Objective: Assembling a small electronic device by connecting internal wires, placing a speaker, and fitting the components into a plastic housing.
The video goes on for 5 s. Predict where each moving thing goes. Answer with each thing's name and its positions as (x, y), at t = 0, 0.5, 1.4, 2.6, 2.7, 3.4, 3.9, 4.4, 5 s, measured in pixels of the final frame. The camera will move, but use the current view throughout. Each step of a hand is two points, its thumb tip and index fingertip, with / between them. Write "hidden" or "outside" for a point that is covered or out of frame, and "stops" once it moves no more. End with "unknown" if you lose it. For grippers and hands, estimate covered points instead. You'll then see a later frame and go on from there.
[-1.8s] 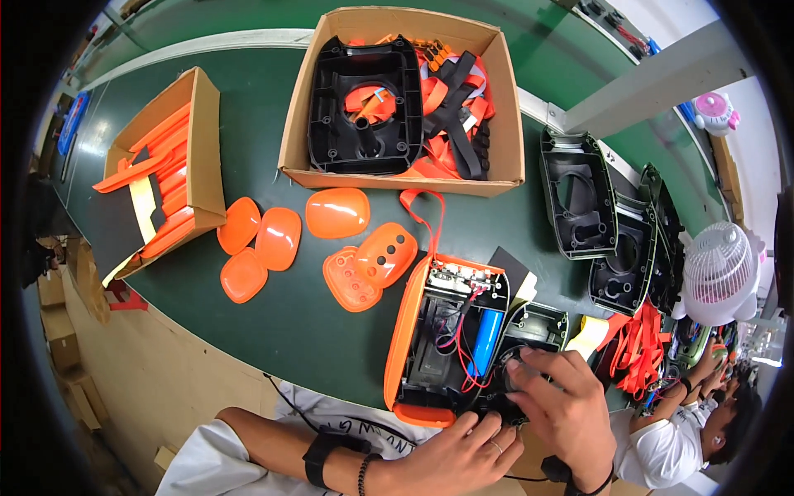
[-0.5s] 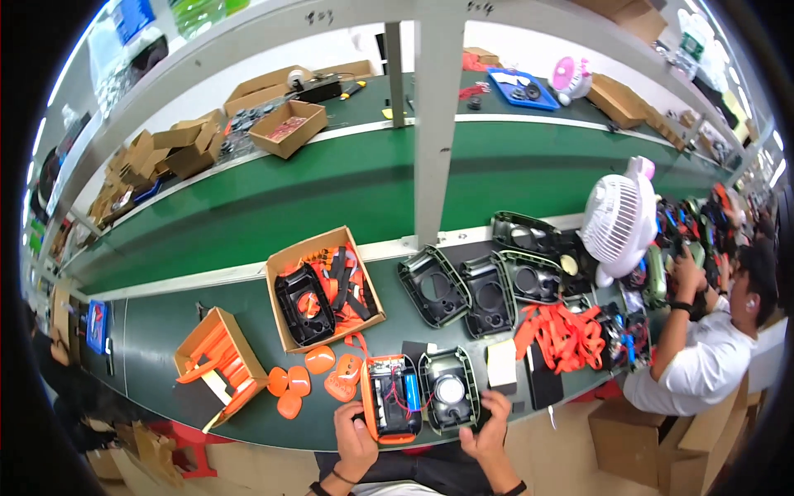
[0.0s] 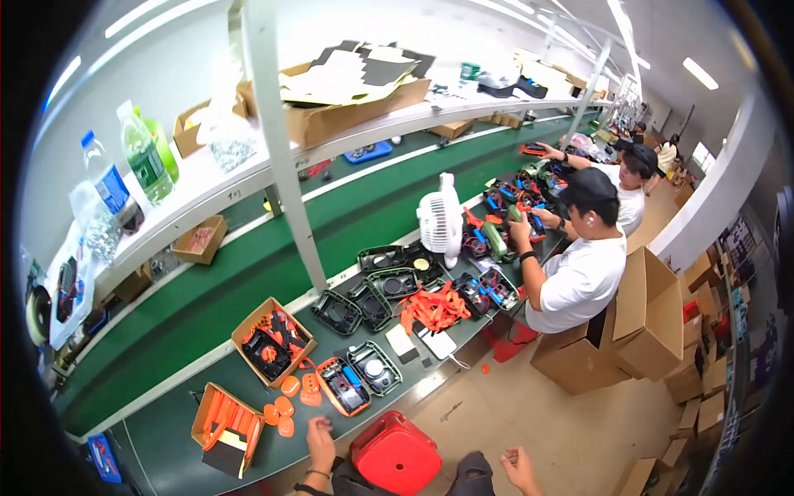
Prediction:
black foam sheet with exposed yellow backing: hidden hidden hidden hidden hidden hidden hidden (605, 137) (588, 137)
left hand: (321, 426)/(324, 422) (444, 459)/(445, 457) (593, 416)/(587, 420) (673, 296)/(669, 297) (670, 294)/(666, 296) (642, 277)/(638, 277) (635, 213)/(634, 214) (629, 172)/(628, 172) (586, 151)/(584, 156)
right hand: (502, 457)/(508, 451) outside (615, 471)/(612, 472) (679, 322)/(674, 324) (679, 319)/(674, 321) (671, 275)/(667, 277) (655, 223)/(652, 223) (633, 188)/(630, 189) (615, 162)/(613, 163)

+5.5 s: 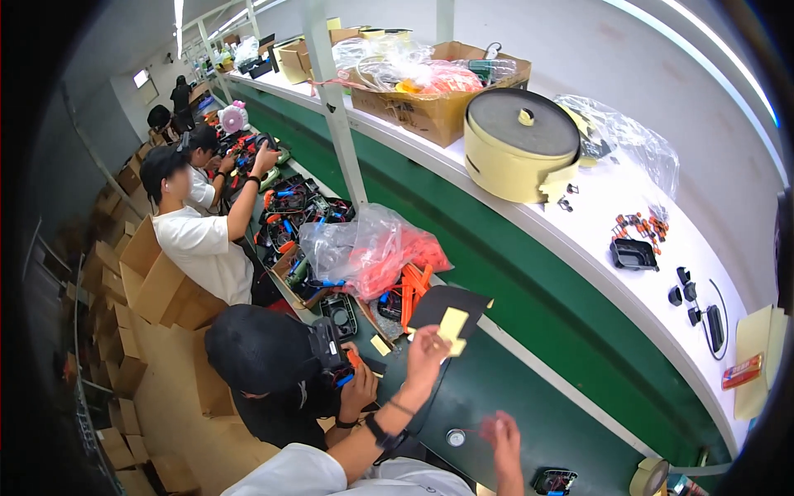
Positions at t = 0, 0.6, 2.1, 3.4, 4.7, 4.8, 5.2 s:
black foam sheet with exposed yellow backing: (449, 317) (496, 445) (471, 489) (435, 450) (437, 303) stops
plain black foam pad sheet: hidden hidden hidden (538, 460) (455, 425) (489, 409) (483, 406)
left hand: (448, 347)/(438, 331) (489, 453)/(507, 419) (500, 461)/(498, 456) (435, 457)/(435, 434) (388, 459)/(384, 443) (376, 456)/(375, 440) (323, 388)/(325, 378)
right hand: (500, 421)/(494, 414) (517, 443)/(518, 437) (511, 451)/(505, 455) (572, 422)/(566, 429) (476, 422)/(479, 411) (505, 410)/(510, 401) (407, 398)/(412, 387)

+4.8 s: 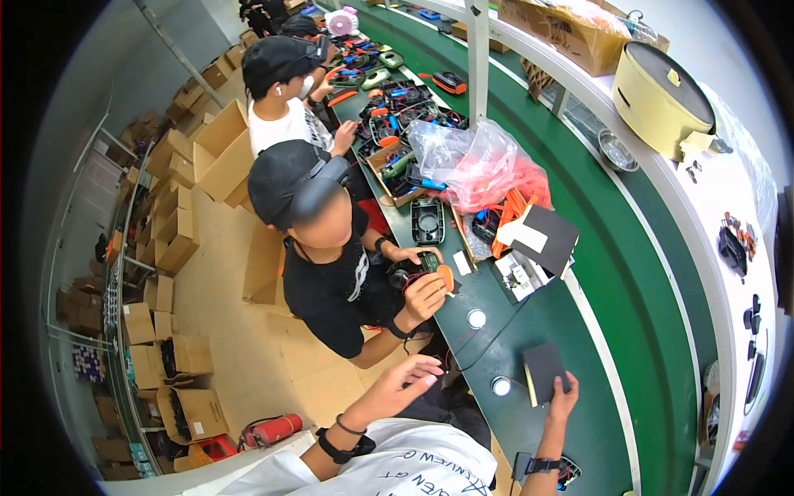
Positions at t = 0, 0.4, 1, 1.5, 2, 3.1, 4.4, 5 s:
small orange plastic cover: (444, 278) (444, 278) (461, 257) (452, 268) (453, 277) (434, 267) stops
left hand: (432, 378)/(436, 360) (400, 288)/(405, 278) (436, 296)/(437, 275) (452, 297)/(457, 292) (464, 301)/(472, 295) (458, 301)/(466, 294) (429, 356)/(435, 359) (387, 386)/(395, 385)
right hand: (556, 380)/(564, 372) (479, 328)/(488, 318) (478, 302)/(470, 300) (470, 302)/(471, 291) (478, 292)/(474, 276) (487, 312)/(483, 289) (573, 278)/(581, 285) (518, 261)/(548, 236)

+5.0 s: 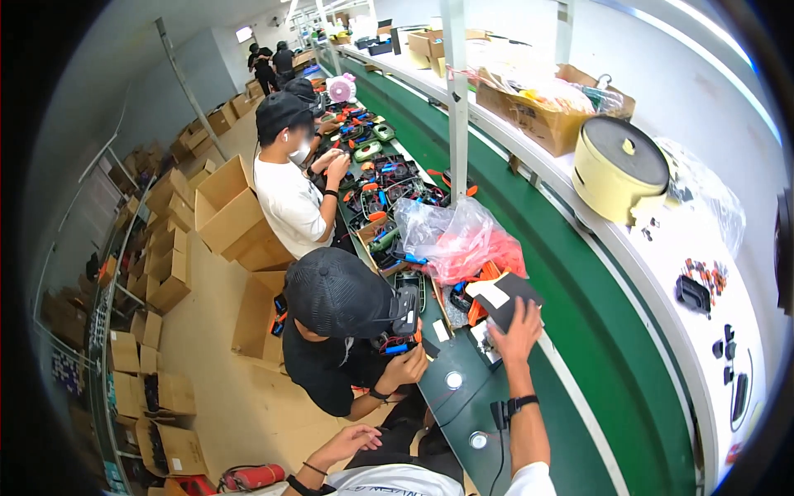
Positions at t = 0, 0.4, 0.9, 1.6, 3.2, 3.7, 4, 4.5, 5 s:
black foam sheet with exposed yellow backing: (506, 299) (531, 315) (400, 447) (509, 320) (432, 361) hidden hidden hidden hidden
plain black foam pad sheet: (530, 424) (530, 424) (530, 424) (521, 425) hidden hidden (168, 327) (147, 287) (156, 247)
left hand: (372, 435)/(379, 435) (347, 444)/(356, 443) (372, 438)/(386, 435) (486, 336)/(493, 334) (244, 434)/(249, 425) (208, 382)/(208, 372) (164, 336)/(166, 330) (142, 294)/(142, 293) (149, 252)/(150, 250)
right hand: (498, 326)/(526, 302) (537, 347)/(541, 327) (427, 471)/(414, 454) (526, 437)/(550, 446) (264, 423)/(266, 411) (224, 365)/(227, 358) (179, 329)/(183, 316) (153, 287)/(157, 280) (160, 248)/(165, 244)

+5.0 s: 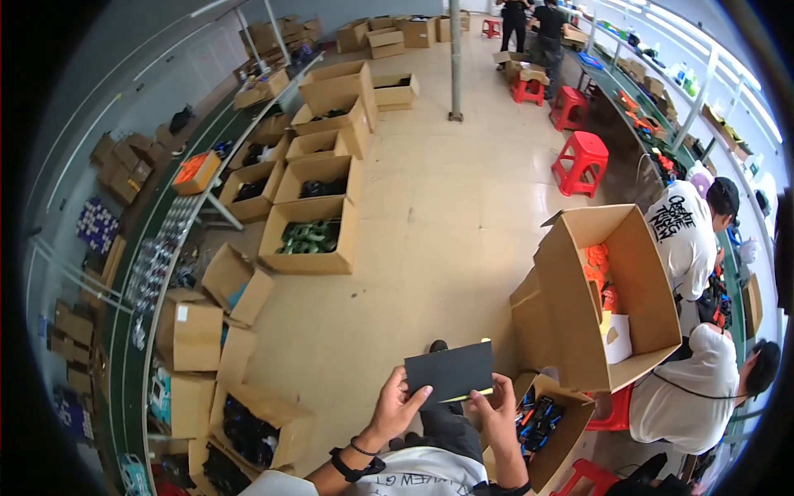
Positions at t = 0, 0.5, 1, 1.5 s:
plain black foam pad sheet: (449, 372) (470, 200) (519, 138) (568, 127)
left hand: (429, 388)/(422, 369) (454, 207)/(447, 199) (491, 140)/(486, 131) (563, 122)/(568, 121)
right hand: (473, 391)/(486, 377) (487, 221)/(497, 214) (522, 142)/(527, 148) (569, 131)/(569, 134)

